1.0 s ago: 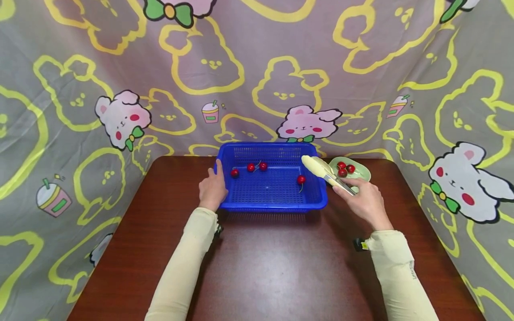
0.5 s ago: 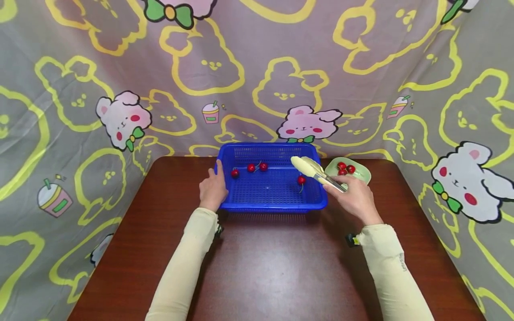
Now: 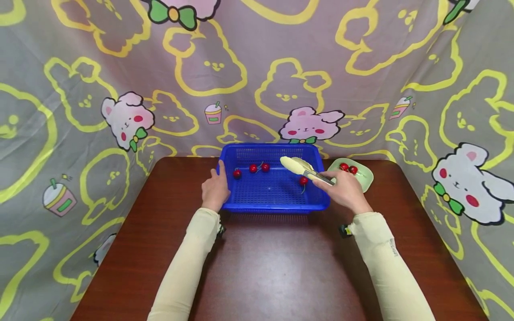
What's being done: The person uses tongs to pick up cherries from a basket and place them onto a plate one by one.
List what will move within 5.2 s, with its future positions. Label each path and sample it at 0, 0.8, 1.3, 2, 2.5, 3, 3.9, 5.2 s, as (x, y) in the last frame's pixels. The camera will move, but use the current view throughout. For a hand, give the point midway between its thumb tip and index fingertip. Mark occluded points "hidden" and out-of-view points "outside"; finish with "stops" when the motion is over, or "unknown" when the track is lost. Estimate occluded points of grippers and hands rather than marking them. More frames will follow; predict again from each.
cream-tipped metal tongs: (307, 170) (282, 166) (281, 168) (281, 169) (279, 168) (283, 168) (306, 164) (364, 171)
red cherry: (266, 167) (266, 167) (266, 167) (266, 167) (262, 166) (262, 163) (283, 153) (344, 153)
right hand: (317, 178) (290, 169) (287, 175) (284, 174) (285, 171) (291, 172) (316, 171) (375, 179)

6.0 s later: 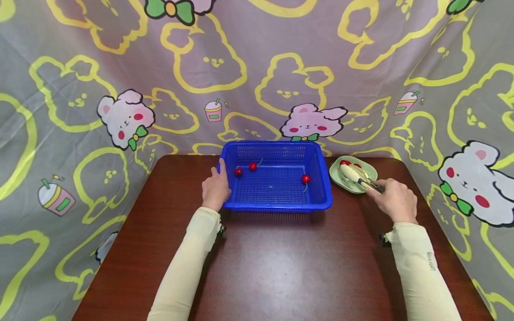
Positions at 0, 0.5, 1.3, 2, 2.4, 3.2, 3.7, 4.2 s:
cream-tipped metal tongs: (361, 179) (359, 177) (359, 177) (347, 167) (335, 168) (298, 168) (276, 169) (262, 170)
right hand: (371, 187) (368, 187) (369, 184) (357, 178) (344, 177) (309, 173) (286, 173) (270, 173)

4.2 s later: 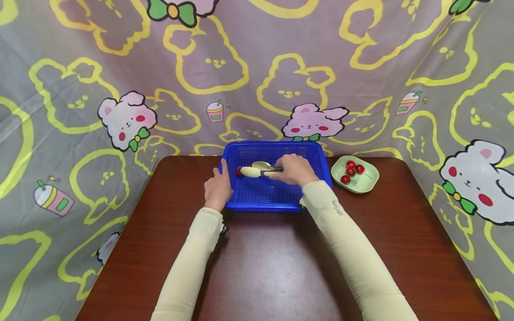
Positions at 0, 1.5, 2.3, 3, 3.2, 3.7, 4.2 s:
cream-tipped metal tongs: (264, 170) (258, 172) (269, 168) (277, 172) (281, 172) (287, 174) (296, 173)
dark red cherry: (239, 172) hidden (247, 166) (255, 167) (259, 167) (264, 167) (273, 167)
right hand: (271, 173) (263, 173) (276, 172) (285, 176) (289, 176) (295, 180) (306, 178)

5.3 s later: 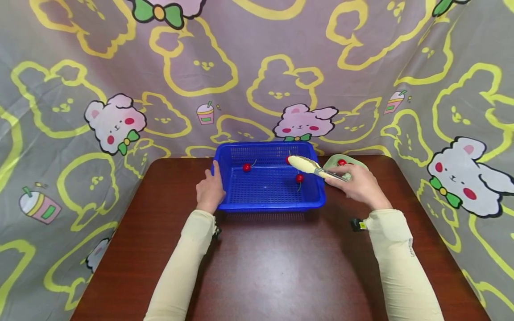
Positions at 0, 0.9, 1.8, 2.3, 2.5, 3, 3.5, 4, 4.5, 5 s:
cream-tipped metal tongs: (316, 169) (352, 168) (349, 174) (347, 174) (347, 174) (348, 175) (353, 170) (348, 162) (332, 163) (306, 167)
dark red cherry: (290, 160) (327, 153) hidden hidden hidden hidden (333, 167) stops
right hand: (327, 176) (363, 174) (357, 181) (357, 183) (357, 183) (358, 183) (361, 177) (355, 171) (342, 172) (317, 175)

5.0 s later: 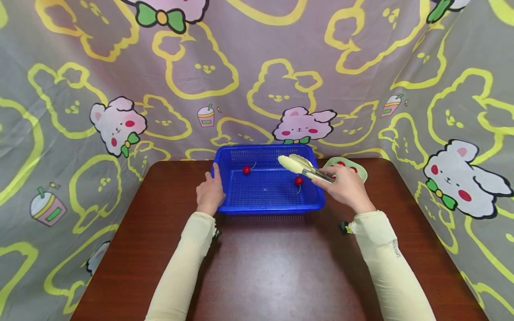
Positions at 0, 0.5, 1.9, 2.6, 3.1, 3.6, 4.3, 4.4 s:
cream-tipped metal tongs: (305, 169) (281, 168) (255, 170) (258, 169) (257, 172) (254, 172) (257, 165) (258, 164)
red cherry: (247, 169) (247, 169) (247, 169) (247, 169) (247, 169) (247, 169) (243, 160) (242, 159)
right hand: (316, 176) (291, 173) (261, 175) (264, 173) (266, 177) (261, 175) (264, 169) (264, 168)

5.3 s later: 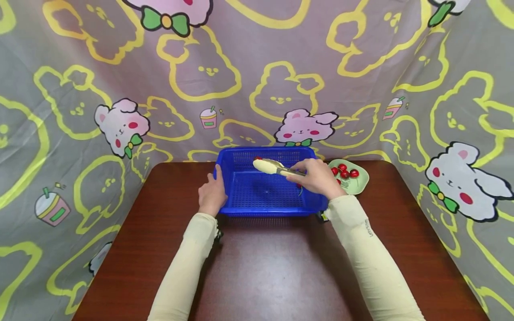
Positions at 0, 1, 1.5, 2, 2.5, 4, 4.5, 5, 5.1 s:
cream-tipped metal tongs: (279, 169) (301, 172) (314, 173) (326, 171) (339, 169) (351, 179) (349, 181) stops
red cherry: (259, 160) (279, 160) (292, 159) (304, 157) (316, 152) (334, 165) (333, 169) stops
right hand: (288, 174) (311, 179) (324, 180) (336, 179) (349, 177) (362, 187) (358, 188) stops

